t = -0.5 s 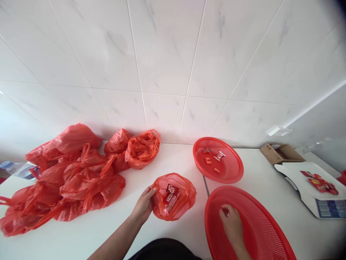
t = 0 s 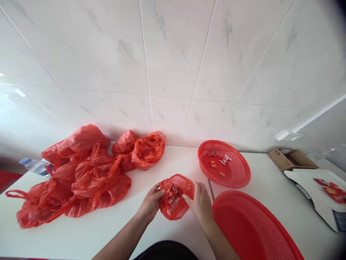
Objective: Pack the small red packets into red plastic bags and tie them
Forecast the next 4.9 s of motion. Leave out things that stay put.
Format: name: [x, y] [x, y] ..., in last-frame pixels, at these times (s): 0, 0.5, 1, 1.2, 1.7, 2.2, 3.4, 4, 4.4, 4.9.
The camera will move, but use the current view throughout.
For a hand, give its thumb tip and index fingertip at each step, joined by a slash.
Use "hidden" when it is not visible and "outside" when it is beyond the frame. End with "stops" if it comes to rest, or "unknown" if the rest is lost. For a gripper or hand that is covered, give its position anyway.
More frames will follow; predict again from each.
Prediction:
red plastic bag: [176, 196] [177, 194] [184, 196] [181, 221] [181, 213] [176, 211] [182, 212] [124, 176] [110, 172] [89, 166]
handful of small red packets: [172, 196] [176, 194] [181, 192] hidden hidden hidden hidden hidden hidden hidden
left hand: [166, 191]/[166, 182] [163, 184]/[162, 173] [171, 187]/[176, 177] [178, 193]/[186, 184] [171, 195]/[172, 199] [177, 196]/[175, 199] [172, 218]/[173, 194] [105, 181]/[116, 172] unknown
right hand: [186, 195]/[191, 184] [199, 182]/[198, 186] [206, 176]/[197, 179] [176, 196]/[178, 202] [178, 191]/[174, 200] [185, 205]/[178, 200] [198, 195]/[197, 195] [212, 206]/[211, 204] [218, 199]/[216, 198] [208, 203]/[207, 202]

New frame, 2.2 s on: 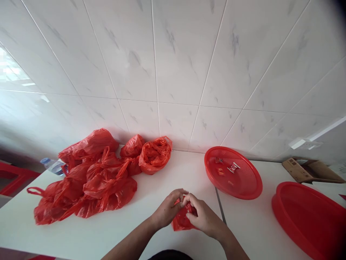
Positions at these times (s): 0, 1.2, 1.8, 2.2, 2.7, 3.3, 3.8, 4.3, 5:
red plastic bag: [183, 218] [188, 220] [132, 179] [119, 174] [101, 167] stops
red plastic bag: hidden hidden hidden hidden hidden [157, 148] [183, 194] [181, 197] [176, 208]
left hand: [183, 203]/[181, 206] [178, 226]/[178, 200] [114, 182]/[125, 174] unknown
right hand: [192, 213]/[184, 207] [205, 203]/[204, 203] [220, 216]/[218, 214] [226, 210]/[225, 208] [216, 213]/[215, 212] [203, 206]/[202, 206] [190, 195]/[189, 199] [206, 199]/[206, 202] [190, 216]/[184, 206]

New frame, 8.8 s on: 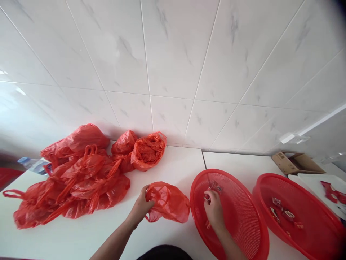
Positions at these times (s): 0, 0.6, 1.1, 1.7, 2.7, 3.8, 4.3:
red plastic bag: [168, 202] [168, 201] [168, 202] [167, 202] [167, 203] [158, 195] [162, 225]
red and white packets: hidden [166, 193] [167, 194] [160, 198] [157, 203] hidden hidden
dark red packet: [217, 188] [212, 181] [213, 200] hidden hidden hidden hidden
small red packet: [208, 224] [208, 224] [208, 224] [205, 202] hidden hidden hidden
left hand: [154, 201]/[152, 186] [156, 200]/[156, 185] [155, 202]/[152, 183] [150, 205]/[152, 184] [142, 199]/[144, 181] [130, 184]/[139, 171] [169, 198]/[172, 186]
right hand: [206, 200]/[202, 194] [210, 183]/[210, 179] [215, 205]/[213, 202] [204, 206]/[203, 203] unknown

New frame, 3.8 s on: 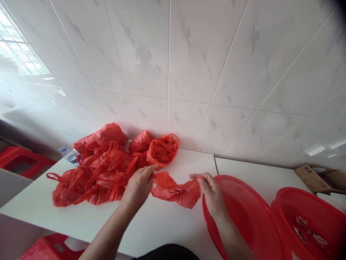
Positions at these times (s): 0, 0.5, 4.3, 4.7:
red plastic bag: [175, 190] [179, 217] hidden hidden
open red bag of spare bags: [163, 150] [163, 150] [163, 150] [166, 159]
left hand: [150, 177]/[158, 167] [186, 194]/[189, 183] [169, 148]/[169, 147] [166, 148]/[169, 147]
right hand: [201, 178]/[198, 182] [177, 196]/[182, 212] unknown

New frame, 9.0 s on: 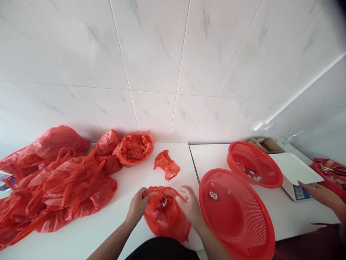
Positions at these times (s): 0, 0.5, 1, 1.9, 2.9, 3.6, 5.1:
red plastic bag: [167, 214] [167, 212] [166, 212] [163, 216] [161, 230] [160, 218] [132, 186]
left hand: [150, 192]/[150, 197] [150, 194]/[150, 196] [149, 194]/[150, 194] [142, 191]/[141, 194] [156, 220]/[159, 212] [148, 210]/[155, 206] [109, 179]/[112, 178]

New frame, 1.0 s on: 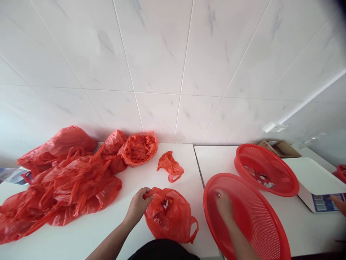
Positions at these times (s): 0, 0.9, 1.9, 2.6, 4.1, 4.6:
red plastic bag: [169, 215] [165, 219] [162, 234] [162, 220] [135, 186] [124, 184]
left hand: [152, 195]/[153, 196] [144, 192]/[144, 195] [158, 223]/[161, 215] [150, 212]/[157, 208] [114, 178]/[117, 177] [124, 193]/[127, 186]

